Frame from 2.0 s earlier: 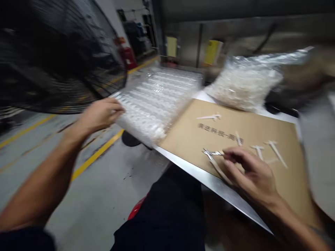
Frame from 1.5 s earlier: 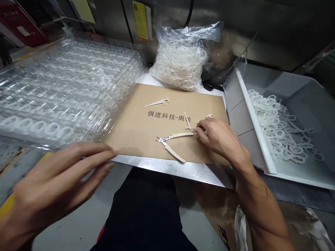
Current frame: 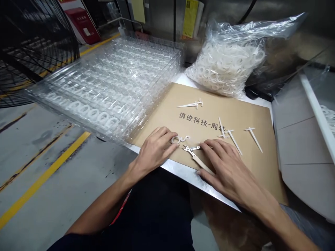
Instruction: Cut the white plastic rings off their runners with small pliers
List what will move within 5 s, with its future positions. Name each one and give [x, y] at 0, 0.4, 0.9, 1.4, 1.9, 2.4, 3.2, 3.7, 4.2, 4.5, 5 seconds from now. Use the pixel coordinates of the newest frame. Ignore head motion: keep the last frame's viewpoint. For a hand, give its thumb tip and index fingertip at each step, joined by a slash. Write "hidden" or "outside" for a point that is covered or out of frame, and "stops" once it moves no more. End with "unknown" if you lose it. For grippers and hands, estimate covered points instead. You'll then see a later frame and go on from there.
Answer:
small cream-handled pliers: [198, 156] [206, 156] [204, 157] [204, 155] [204, 155] [204, 155] [208, 142] stops
white plastic ring: [175, 141] [178, 136] [185, 138] [185, 140] [186, 140] [186, 140] [186, 142] [198, 153] [199, 156] stops
white plastic runner: [188, 138] [193, 131] [204, 133] [206, 135] [207, 138] [208, 139] [242, 142] stops
left hand: [177, 143]/[179, 137] [182, 141]/[181, 133] [188, 142]/[188, 133] [188, 143]/[188, 134] [188, 143]/[188, 135] [188, 143]/[188, 135] [190, 146]/[189, 135] [201, 160]/[206, 145] [203, 165]/[199, 152] [202, 164]/[201, 152] [202, 162]/[200, 153]
right hand: [199, 168]/[199, 149] [208, 165]/[202, 145] [205, 162]/[198, 162] [205, 159]/[199, 164] [205, 159]/[199, 166] [204, 158]/[199, 164] [207, 151]/[207, 137] [207, 159]/[205, 152] [202, 160]/[204, 154] stops

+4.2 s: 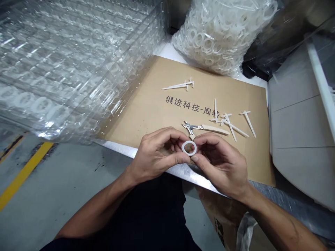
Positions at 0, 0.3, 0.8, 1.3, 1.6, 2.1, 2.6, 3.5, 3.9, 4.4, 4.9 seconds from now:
small cream-handled pliers: [198, 130] [198, 130] [198, 130] [198, 130] [198, 130] [198, 130] [198, 130] [198, 130] [198, 130] [198, 130] [196, 137]
white plastic ring: hidden hidden hidden hidden hidden hidden hidden hidden [171, 138] [161, 149] [150, 126]
white plastic runner: hidden hidden hidden hidden hidden hidden hidden hidden hidden [184, 146] [175, 116]
left hand: [194, 161]/[189, 145] [192, 160]/[191, 145] [192, 157]/[190, 146] [191, 156]/[190, 146] [189, 155]/[190, 145] [185, 153]/[192, 145] [184, 151]/[189, 143] [185, 153]/[189, 145] [179, 145]/[184, 122] [167, 151]/[173, 139] [156, 132]/[154, 119]

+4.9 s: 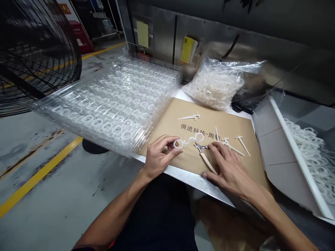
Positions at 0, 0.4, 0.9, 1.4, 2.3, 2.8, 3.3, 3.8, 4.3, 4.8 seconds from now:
small cream-handled pliers: [205, 155] [211, 150] [206, 157] [205, 156] [206, 156] [206, 157] [206, 157] [206, 157] [204, 156] [203, 158]
white plastic ring: [178, 144] [183, 142] [185, 142] [187, 143] [188, 144] [189, 144] [189, 144] [190, 145] [187, 139] [239, 36]
white plastic ring: [199, 137] [203, 134] [205, 135] [206, 136] [207, 138] [208, 139] [208, 139] [210, 141] [227, 149] [227, 149]
white plastic runner: [194, 139] [199, 134] [202, 135] [205, 138] [208, 141] [209, 142] [209, 143] [210, 145] [227, 144] [227, 144]
left hand: [182, 148]/[180, 140] [186, 146]/[184, 138] [188, 148]/[186, 138] [190, 149]/[188, 139] [191, 150]/[189, 140] [193, 150]/[190, 140] [193, 150]/[190, 141] [194, 150]/[192, 142] [190, 142]/[188, 136] [242, 45]/[236, 35]
right hand: [206, 170]/[208, 149] [215, 155]/[205, 144] [214, 157]/[199, 155] [213, 157]/[198, 157] [213, 157]/[203, 163] [211, 157]/[202, 163] [210, 158]/[201, 163] [208, 160]/[201, 165] [207, 163]/[201, 156] [206, 165]/[202, 156]

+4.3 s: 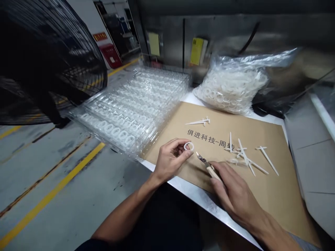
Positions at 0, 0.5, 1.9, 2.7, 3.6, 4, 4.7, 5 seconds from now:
small cream-handled pliers: [209, 167] [211, 172] [202, 192] [211, 171] [213, 173] stops
white plastic ring: [189, 147] [252, 25] hidden hidden hidden hidden hidden hidden
white plastic ring: [241, 162] [241, 162] [194, 154] [190, 156] stops
white plastic runner: [242, 153] [242, 153] [207, 160] [215, 153] [216, 153] [218, 154] stops
left hand: [192, 151]/[191, 144] [257, 35]/[249, 24] [196, 159]/[200, 151] [194, 161]/[192, 150] [193, 160]/[192, 149] [193, 161]/[193, 151] stops
right hand: [212, 176]/[206, 167] [212, 179]/[207, 167] [204, 201]/[199, 185] [218, 177]/[203, 170] [221, 177]/[205, 180] [221, 176]/[208, 188] stops

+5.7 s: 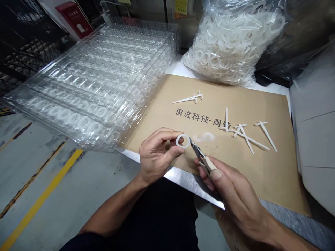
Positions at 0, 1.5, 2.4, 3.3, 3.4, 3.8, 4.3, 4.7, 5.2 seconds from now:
small cream-handled pliers: [205, 160] [209, 146] stops
white plastic ring: [183, 141] [199, 161] [203, 162] [207, 161] [207, 162] [206, 168] [203, 167] [202, 164] [201, 164]
left hand: [183, 148]/[183, 138] [201, 172]/[203, 155] [206, 175]/[205, 157] [203, 172]/[207, 155] [202, 170]/[207, 159] [205, 178]/[203, 166] [204, 174]/[205, 159] [201, 172]/[198, 158] [200, 171]/[198, 158]
right hand: [210, 167]/[199, 177] [203, 168]/[202, 157] [206, 164]/[206, 161] [208, 165]/[211, 164] [207, 165]/[210, 168] [208, 162]/[210, 164] [208, 168]/[210, 161] [201, 169]/[202, 160] [202, 170]/[202, 160]

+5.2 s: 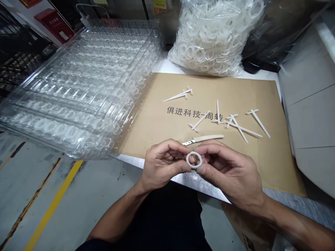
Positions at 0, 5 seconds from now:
right hand: [194, 166]/[194, 156] [276, 246]/[250, 248]

